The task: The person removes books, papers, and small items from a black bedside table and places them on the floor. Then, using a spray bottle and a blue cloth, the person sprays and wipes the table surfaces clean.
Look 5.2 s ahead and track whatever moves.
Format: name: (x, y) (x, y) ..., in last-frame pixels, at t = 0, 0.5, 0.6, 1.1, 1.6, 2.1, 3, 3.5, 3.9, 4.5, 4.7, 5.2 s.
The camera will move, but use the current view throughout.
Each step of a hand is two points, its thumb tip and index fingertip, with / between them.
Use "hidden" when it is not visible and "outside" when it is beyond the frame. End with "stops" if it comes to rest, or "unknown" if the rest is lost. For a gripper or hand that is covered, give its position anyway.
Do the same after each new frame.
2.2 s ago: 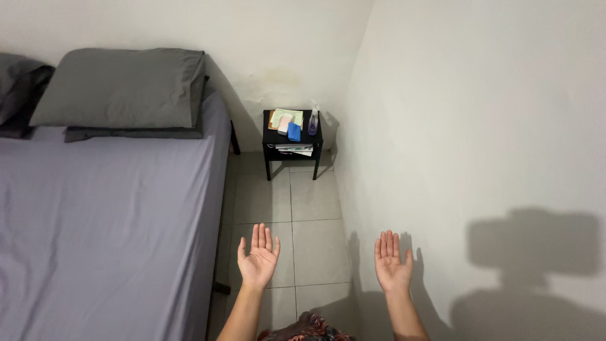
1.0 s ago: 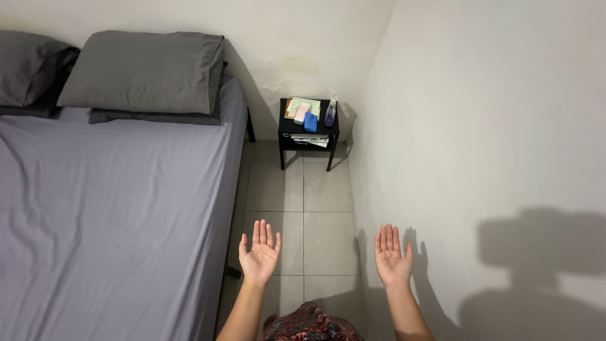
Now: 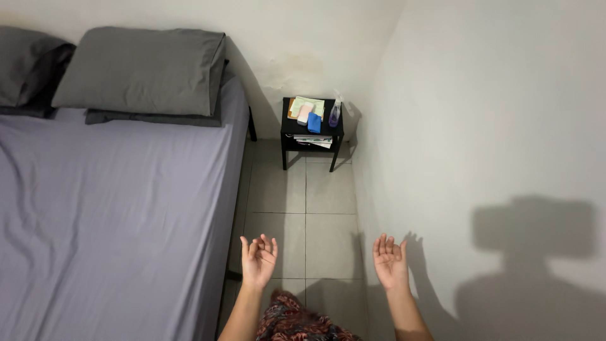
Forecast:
stack of green and orange papers with white case and pink cloth: (306, 110) (306, 110) (306, 110) (306, 110) (304, 115) (296, 111) (291, 112) (278, 112) (235, 141) (218, 177) (215, 178) (216, 254)
left hand: (239, 237)/(249, 260) (255, 189)/(255, 204) (256, 171)/(256, 183) (279, 146)/(282, 147) (292, 145)/(282, 143) (286, 143)/(282, 141) (282, 136)/(280, 137) (267, 150)/(267, 148) (221, 187)/(222, 185) (203, 218)/(202, 217) (193, 229)/(202, 223) outside/(223, 335)
right hand: (407, 240)/(400, 259) (379, 188)/(374, 202) (371, 176)/(364, 181) (319, 149)/(320, 149) (313, 149)/(316, 137) (299, 135)/(306, 129) (299, 135)/(308, 126) (288, 133)/(278, 119) (251, 154)/(254, 132) (239, 190)/(237, 189) (237, 189)/(234, 187) (227, 245)/(220, 252)

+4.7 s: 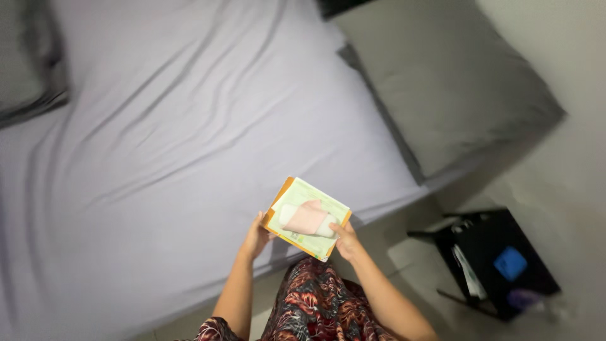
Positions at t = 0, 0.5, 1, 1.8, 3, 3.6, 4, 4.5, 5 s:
stack of green and orange papers with white case and pink cloth: (307, 219) (232, 274) (119, 334) outside hidden hidden hidden hidden hidden
left hand: (260, 212)/(276, 211) (171, 326)/(186, 304) outside outside (164, 309)/(184, 306) (308, 291)/(321, 292) (350, 256)/(360, 258) (398, 264)/(402, 264) (456, 258)/(458, 242)
right hand: (330, 225)/(335, 214) (259, 260)/(256, 250) (145, 305)/(149, 290) (53, 319)/(70, 302) outside outside outside (429, 311)/(438, 309) (496, 313)/(502, 313)

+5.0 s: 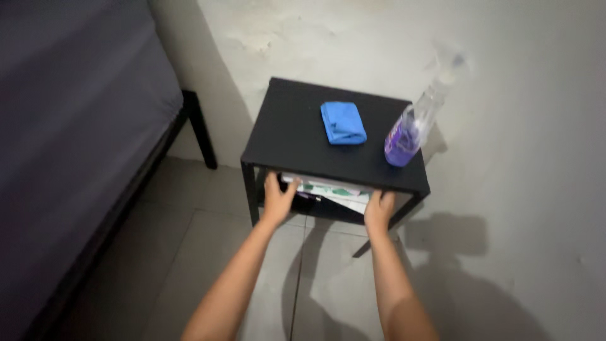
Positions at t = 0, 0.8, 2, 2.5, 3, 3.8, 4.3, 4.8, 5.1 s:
white smart band box: hidden (310, 167) (273, 260) (272, 293) (269, 289) (269, 276) (269, 276) (269, 276) (275, 282)
white iPhone box: hidden hidden (248, 280) (254, 309) (263, 314) (254, 303) stops
clear brownish phone case: hidden (304, 173) (261, 270) (252, 305) (252, 299) (230, 284) (259, 303) (297, 310) (341, 308)
mint green phone case: hidden (348, 174) (325, 268) (307, 310) (311, 313) (346, 285) (300, 294) (314, 302) (385, 299)
left hand: (297, 181)/(280, 166) (309, 181)/(292, 160) (265, 273)/(269, 262) (253, 311)/(256, 301) (257, 298)/(257, 291) (225, 288)/(232, 288) (286, 280)/(293, 294) (277, 277)/(298, 294) (279, 295)/(276, 286)
right hand: (375, 185)/(377, 182) (361, 174)/(365, 166) (343, 265)/(338, 256) (317, 310)/(315, 301) (321, 312)/(317, 304) (356, 281)/(347, 277) (305, 273)/(295, 276) (314, 286)/(305, 287) (389, 289)/(381, 292)

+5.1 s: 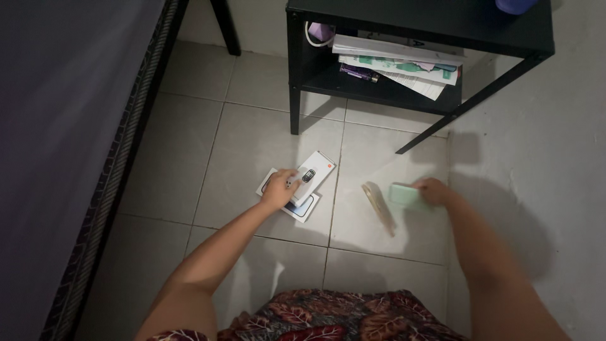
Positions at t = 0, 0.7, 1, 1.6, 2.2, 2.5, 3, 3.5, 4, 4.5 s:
white smart band box: (310, 176) (279, 189) (290, 208) (263, 174) (245, 170) (236, 171) (227, 177) (224, 167) stops
white iPhone box: (291, 200) (291, 200) (271, 188) (267, 168) (253, 169) (245, 169) (239, 175) (242, 167) stops
clear brownish phone case: (379, 208) (337, 210) (337, 210) (337, 210) (336, 204) hidden hidden hidden hidden hidden
mint green phone case: (411, 197) (358, 209) (355, 203) (355, 203) (344, 206) (379, 210) (445, 188) stops
white and blue book, Pengantar Hukum Indonesia: (398, 50) (398, 50) (398, 50) (398, 50) (398, 50) (398, 50) (398, 50) (386, 32) (391, 62) (373, 112)
left hand: (301, 183)/(297, 173) (299, 209)/(267, 196) (303, 211)/(289, 212) (268, 179)/(262, 173) (263, 184)/(237, 145) (252, 184)/(227, 143) (252, 180)/(228, 142) (300, 175)/(300, 137) (313, 138)/(313, 125) (331, 154)/(327, 137)
right hand: (416, 189)/(406, 190) (371, 202)/(370, 193) (306, 206)/(307, 197) (275, 198)/(284, 173) (328, 200)/(347, 172) (362, 202)/(372, 174) (379, 152)/(386, 152) (393, 52)/(403, 38) (406, 99)/(409, 94) (421, 129)/(418, 123)

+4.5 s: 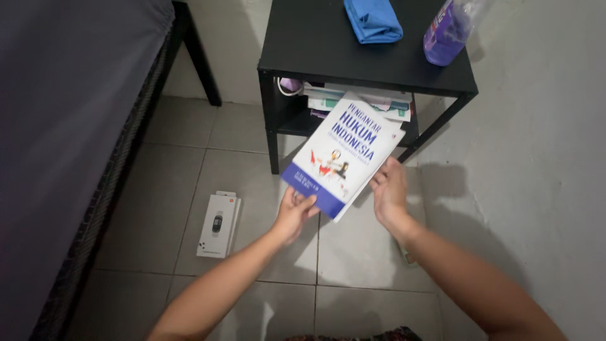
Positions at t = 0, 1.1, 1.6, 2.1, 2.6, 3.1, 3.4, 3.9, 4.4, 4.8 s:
white and blue book, Pengantar Hukum Indonesia: (344, 156) (303, 230) (287, 234) (287, 234) (287, 234) (287, 234) (287, 234) (287, 234) hidden hidden
white and purple book, Pengantar Ilmu Hukum: (327, 90) (327, 90) (327, 90) (344, 78) (333, 80) (348, 101) (343, 188) (296, 245) (291, 236) (292, 229)
left hand: (313, 197)/(307, 181) (270, 240)/(266, 234) (269, 231)/(259, 222) (267, 227)/(260, 215) (267, 227)/(262, 216) (270, 214)/(270, 204) (257, 190)/(290, 192) (273, 261)/(269, 254) (269, 258)/(266, 251) (267, 250)/(266, 243)
right hand: (390, 163)/(387, 158) (327, 218)/(323, 215) (369, 120)/(368, 118) (390, 89)/(396, 90) (393, 82)/(388, 79) (403, 117)/(397, 108) (393, 160)/(381, 149) (322, 210)/(319, 206) (317, 203)/(315, 201) (346, 125)/(347, 125)

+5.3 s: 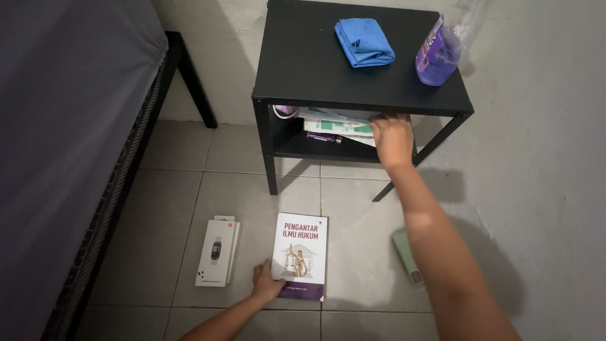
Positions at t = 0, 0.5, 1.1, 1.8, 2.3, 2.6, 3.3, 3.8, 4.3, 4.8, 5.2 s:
handwritten note papers: (355, 116) (330, 159) (320, 188) (322, 197) (369, 241) (385, 266) stops
light blue booklet: (331, 113) (331, 113) (331, 113) (331, 113) (331, 113) (331, 113) (349, 119) (347, 112) (326, 165) (312, 198) (302, 215)
white and blue leaflet: hidden hidden hidden hidden hidden hidden hidden hidden (337, 169) (319, 188) (355, 202)
left hand: (282, 281)/(267, 258) (303, 172)/(307, 163) (307, 195)/(306, 189) (309, 194)/(310, 186) (318, 213)/(313, 200) (317, 211)/(315, 201) (304, 211)/(304, 204) (308, 213)/(310, 205) (327, 188)/(333, 182) (315, 215)/(324, 206) (297, 231)/(305, 224)
right hand: (371, 124)/(372, 120) (349, 195)/(350, 191) (336, 191)/(343, 175) (335, 192)/(329, 186) (374, 232)/(375, 226) (378, 232)/(386, 219) (384, 127)/(383, 114) (387, 117)/(385, 110) (340, 224)/(335, 198) (320, 236)/(331, 194) (364, 208)/(356, 195)

